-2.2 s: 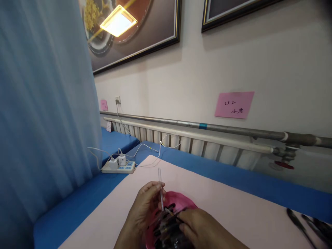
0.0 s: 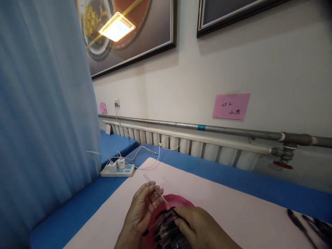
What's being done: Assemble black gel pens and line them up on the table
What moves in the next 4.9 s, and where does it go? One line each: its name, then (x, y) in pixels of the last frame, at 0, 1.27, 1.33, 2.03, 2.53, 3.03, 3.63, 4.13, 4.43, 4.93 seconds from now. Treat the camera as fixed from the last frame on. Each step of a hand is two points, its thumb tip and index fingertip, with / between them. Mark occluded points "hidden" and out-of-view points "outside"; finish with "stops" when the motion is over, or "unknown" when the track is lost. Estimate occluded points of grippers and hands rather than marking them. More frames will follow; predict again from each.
black gel pen with clear barrel: (158, 193) (172, 220) (173, 220) (168, 201) (184, 214) (192, 228) (166, 202) (165, 199) (169, 197) (172, 198)
small black end plug: hidden hidden hidden hidden hidden hidden hidden hidden (185, 217) (190, 212)
left hand: (154, 186)/(152, 183) (172, 221)/(175, 219) (174, 224)/(176, 223) (169, 205)/(172, 202) (184, 211)/(190, 217) (192, 215)/(191, 220) (169, 190)/(172, 191) (165, 188)/(166, 186) (165, 189)/(166, 187) (168, 191)/(166, 189)
right hand: (177, 219)/(172, 224) (192, 215)/(184, 218) (192, 216)/(184, 219) (210, 245)/outside (201, 204)/(195, 198) (195, 210)/(195, 216) outside (186, 229)/(185, 232) (187, 220)/(187, 217) (191, 214)/(194, 212)

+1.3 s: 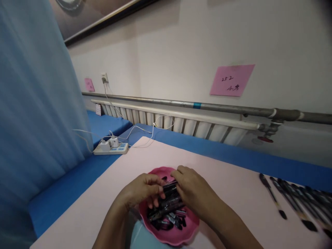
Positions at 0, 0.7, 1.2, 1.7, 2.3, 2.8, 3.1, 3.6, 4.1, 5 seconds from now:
black gel pen with clear barrel: (164, 187) (161, 172) (175, 181) (182, 192) (159, 173) (158, 170) (162, 168) (164, 169) stops
small black end plug: hidden hidden hidden hidden hidden hidden (176, 184) (181, 180) (185, 178) (182, 183)
left hand: (166, 190)/(167, 189) (162, 175)/(164, 172) (175, 179)/(180, 183) (183, 182)/(181, 186) (162, 163)/(164, 164) (157, 161)/(159, 160) (158, 162)/(159, 160) (160, 163)/(159, 162) (162, 163)/(162, 162) (165, 165)/(165, 165)
right hand: (181, 183)/(174, 185) (195, 202)/(191, 211) (192, 173)/(186, 168) (185, 177)/(185, 183) (186, 215)/(185, 225) (176, 193)/(175, 195) (177, 186)/(178, 183) (181, 181)/(184, 179) (186, 179)/(186, 179) (182, 184)/(180, 190)

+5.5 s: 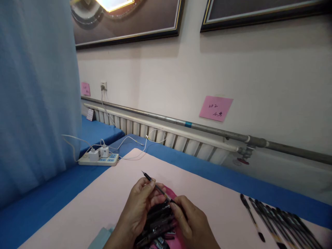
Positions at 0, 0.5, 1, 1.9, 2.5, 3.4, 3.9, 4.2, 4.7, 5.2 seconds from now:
black gel pen with clear barrel: (158, 187) (152, 184) (145, 182) (145, 183) (145, 183) (151, 193) (155, 194) (150, 191) (153, 195) (157, 196)
small black end plug: (172, 201) (165, 200) (157, 194) hidden hidden hidden hidden hidden hidden hidden
left hand: (158, 179)/(155, 183) (151, 177)/(149, 181) (143, 175)/(142, 177) (144, 176)/(142, 179) (145, 177)/(143, 179) (153, 184)/(154, 183) (156, 186)/(157, 185) (152, 183)/(153, 180) (155, 185)/(156, 185) (160, 193)/(163, 197)
right hand: (172, 204)/(171, 211) (174, 200)/(171, 210) (177, 226)/(166, 232) (175, 223)/(170, 233) (173, 226)/(167, 231) (175, 221)/(172, 227) (171, 219)/(165, 219) (175, 209)/(170, 216) (168, 227)/(168, 233) (177, 199)/(177, 204)

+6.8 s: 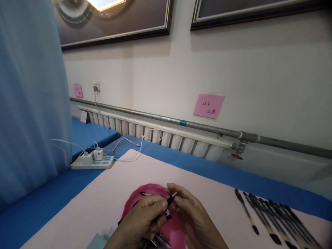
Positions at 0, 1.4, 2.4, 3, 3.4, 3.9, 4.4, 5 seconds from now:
black gel pen with clear barrel: (163, 209) (162, 212) (159, 213) (135, 190) (138, 192) (141, 192) (151, 208) (160, 216)
silver pen tip cone: (175, 194) (173, 192) (171, 196) (142, 171) (145, 173) (149, 174) (164, 196) hidden
clear pen cap: hidden hidden hidden hidden hidden hidden (175, 193) (172, 205)
left hand: (168, 197)/(169, 210) (165, 192)/(170, 205) (167, 199)/(165, 207) (141, 178)/(142, 182) (145, 180)/(143, 188) (146, 181)/(144, 193) (159, 198)/(157, 208) (162, 200)/(165, 213)
right hand: (174, 196)/(169, 188) (174, 195)/(168, 187) (172, 193)/(169, 190) (169, 204)/(166, 211) (167, 228)/(161, 231) (159, 223)/(154, 223) (176, 193)/(172, 191) (171, 208)/(171, 203)

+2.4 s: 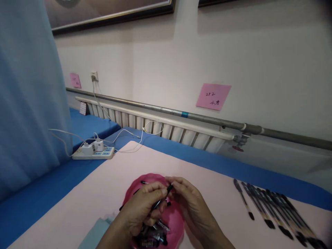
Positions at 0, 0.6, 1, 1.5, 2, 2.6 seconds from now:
black gel pen with clear barrel: (160, 201) (136, 179) (139, 181) (142, 181) (152, 196) (161, 203)
silver pen tip cone: (172, 185) (143, 161) (146, 163) (149, 164) (165, 185) hidden
clear pen cap: hidden hidden hidden hidden (176, 182) (173, 193)
left hand: (168, 188)/(166, 195) (142, 168)/(143, 172) (146, 170)/(144, 177) (147, 171)/(145, 182) (160, 187)/(158, 196) (163, 188)/(165, 200)
right hand: (173, 182)/(170, 179) (169, 193)/(167, 198) (167, 213)/(161, 216) (160, 209)/(155, 209) (177, 182)/(173, 180) (171, 196)/(172, 192)

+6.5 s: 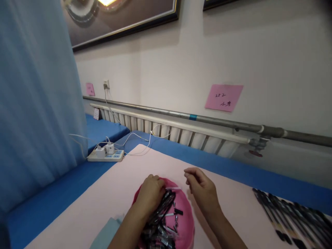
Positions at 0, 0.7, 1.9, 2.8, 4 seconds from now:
clear empty pen barrel: (169, 188) (156, 174) (149, 170) (161, 178) (162, 182)
left hand: (164, 188)/(169, 192) (157, 173)/(160, 169) (151, 167)/(154, 167) (163, 176)/(166, 175) (163, 179)/(166, 179)
right hand: (185, 174)/(183, 175) (174, 188)/(170, 192) (167, 200)/(164, 206) (191, 171)/(183, 166) (194, 171)/(185, 168)

